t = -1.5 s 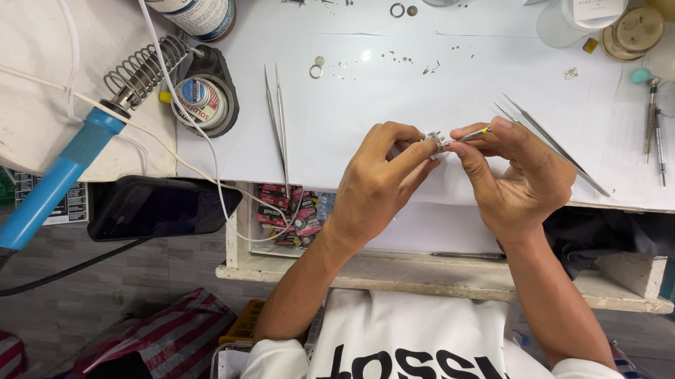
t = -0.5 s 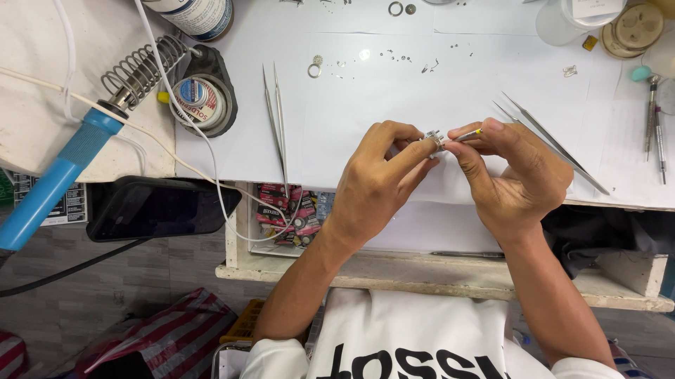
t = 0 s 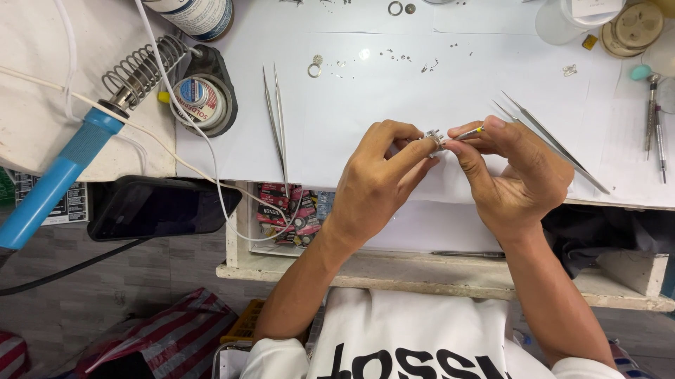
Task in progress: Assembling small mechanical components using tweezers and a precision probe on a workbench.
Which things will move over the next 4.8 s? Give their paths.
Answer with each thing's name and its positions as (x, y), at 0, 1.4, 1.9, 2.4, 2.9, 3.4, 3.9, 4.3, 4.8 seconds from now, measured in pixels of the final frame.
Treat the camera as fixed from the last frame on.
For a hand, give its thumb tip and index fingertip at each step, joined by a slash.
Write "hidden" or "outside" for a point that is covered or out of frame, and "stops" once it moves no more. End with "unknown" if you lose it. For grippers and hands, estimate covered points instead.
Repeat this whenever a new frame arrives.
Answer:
small metal watch movement holder: (435, 142) (434, 142) (434, 142) (437, 142) (443, 142) (461, 116) (411, 109) (379, 120) (451, 140)
yellow-banded precision screwdriver: (467, 135) (466, 134) (474, 131) (493, 112) (491, 136) (501, 142) stops
left hand: (431, 152)/(436, 142) (432, 152)/(434, 144) (431, 152)/(436, 142) (424, 144)/(431, 150) (429, 145)/(441, 150) (448, 116)/(445, 110) (396, 112)/(395, 117) (366, 130)/(374, 114) (446, 146)/(445, 148)
right hand: (452, 138)/(488, 124) (454, 138)/(488, 124) (456, 138)/(499, 116) (495, 122)/(523, 106) (508, 140)/(506, 145) (574, 159)/(579, 156) (587, 162)/(591, 160) (582, 164)/(586, 162) (524, 146)/(534, 130)

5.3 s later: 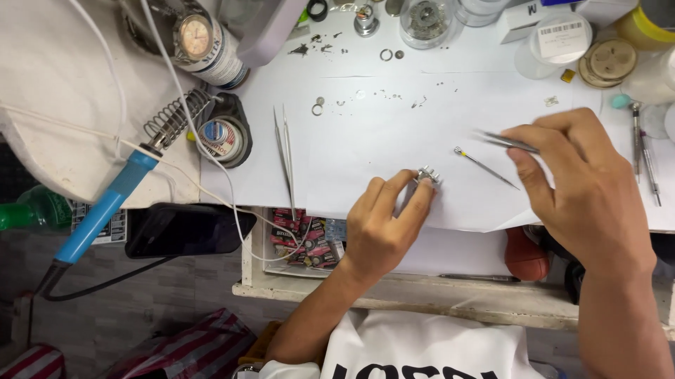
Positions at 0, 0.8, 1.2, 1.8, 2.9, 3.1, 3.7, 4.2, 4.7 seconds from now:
small metal watch movement holder: (427, 178) (422, 185) (424, 186) (420, 189) (416, 192) (416, 192) (417, 193) (412, 185) (427, 163)
steel tweezers: (522, 145) (416, 156) (417, 153) (563, 151) (448, 152) (448, 153) (448, 151) (512, 180) (490, 240)
left hand: (427, 183)/(426, 183) (418, 190)/(421, 191) (419, 190)/(422, 191) (410, 190)/(420, 196) (414, 191)/(419, 193) (412, 189)/(420, 195) (415, 189)/(417, 195) (415, 188)/(414, 190) (428, 168)/(425, 167)
right hand: (517, 150)/(511, 130) (429, 157)/(420, 153) (432, 153)/(422, 149) (566, 135)/(541, 119) (390, 173)/(389, 169) (391, 172)/(388, 169) (387, 170)/(389, 169) (436, 179)/(445, 176) (461, 200)/(459, 206)

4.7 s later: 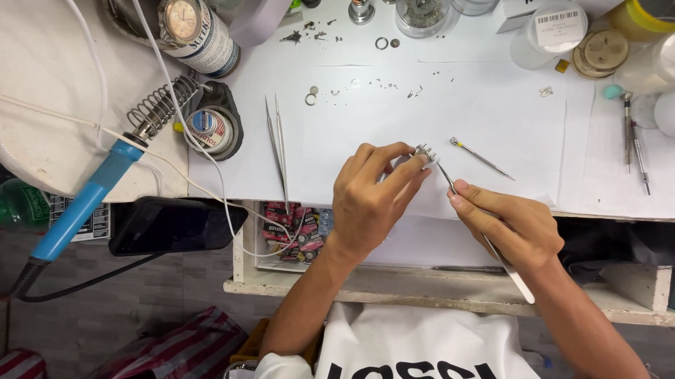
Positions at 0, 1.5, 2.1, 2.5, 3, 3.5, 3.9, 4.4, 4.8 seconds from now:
steel tweezers: (485, 234) (467, 232) (569, 128) (551, 127) (557, 122) (563, 118) (542, 96) (539, 96) (537, 95)
right hand: (457, 194)/(456, 199) (449, 208)/(435, 198) (497, 111)/(511, 110) (490, 105)/(500, 106) (495, 105)/(505, 103) (498, 97)/(510, 95) (480, 81)/(491, 77) stops

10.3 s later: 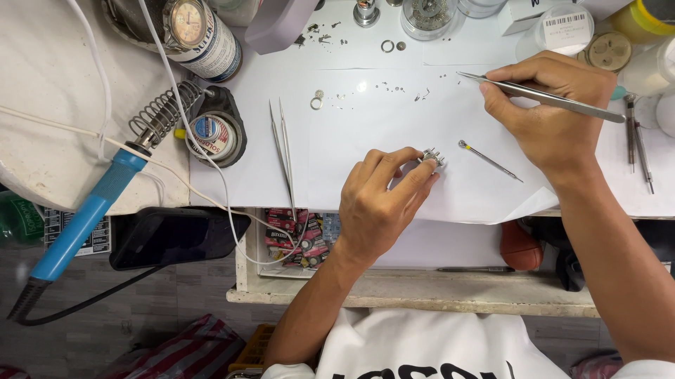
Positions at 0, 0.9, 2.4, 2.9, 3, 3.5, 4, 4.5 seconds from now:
yellow-banded precision screwdriver: (490, 161) (490, 161) (490, 161) (490, 161) (490, 161) (490, 161) (490, 161) (507, 116)
steel tweezers: (541, 96) (545, 101) (488, 224) (497, 228) (517, 230) (566, 143) (548, 153) (548, 153)
right hand: (483, 77)/(491, 78) (485, 77)/(494, 83) (460, 187)/(466, 195) (466, 190)/(476, 196) (480, 198)/(497, 199) (550, 151)/(570, 133) (501, 164)/(508, 146) (496, 125)/(507, 117)

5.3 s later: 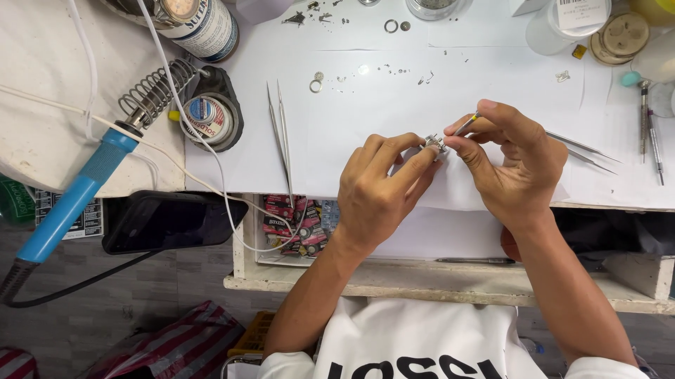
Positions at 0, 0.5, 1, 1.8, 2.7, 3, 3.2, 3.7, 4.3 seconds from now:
right hand: (449, 140)/(484, 109) (448, 139)/(480, 110) (447, 139)/(479, 113) (447, 141)/(479, 113) (447, 139)/(480, 112) (446, 140)/(479, 113) (445, 140)/(478, 114) (439, 140)/(475, 125) (438, 141)/(475, 128)

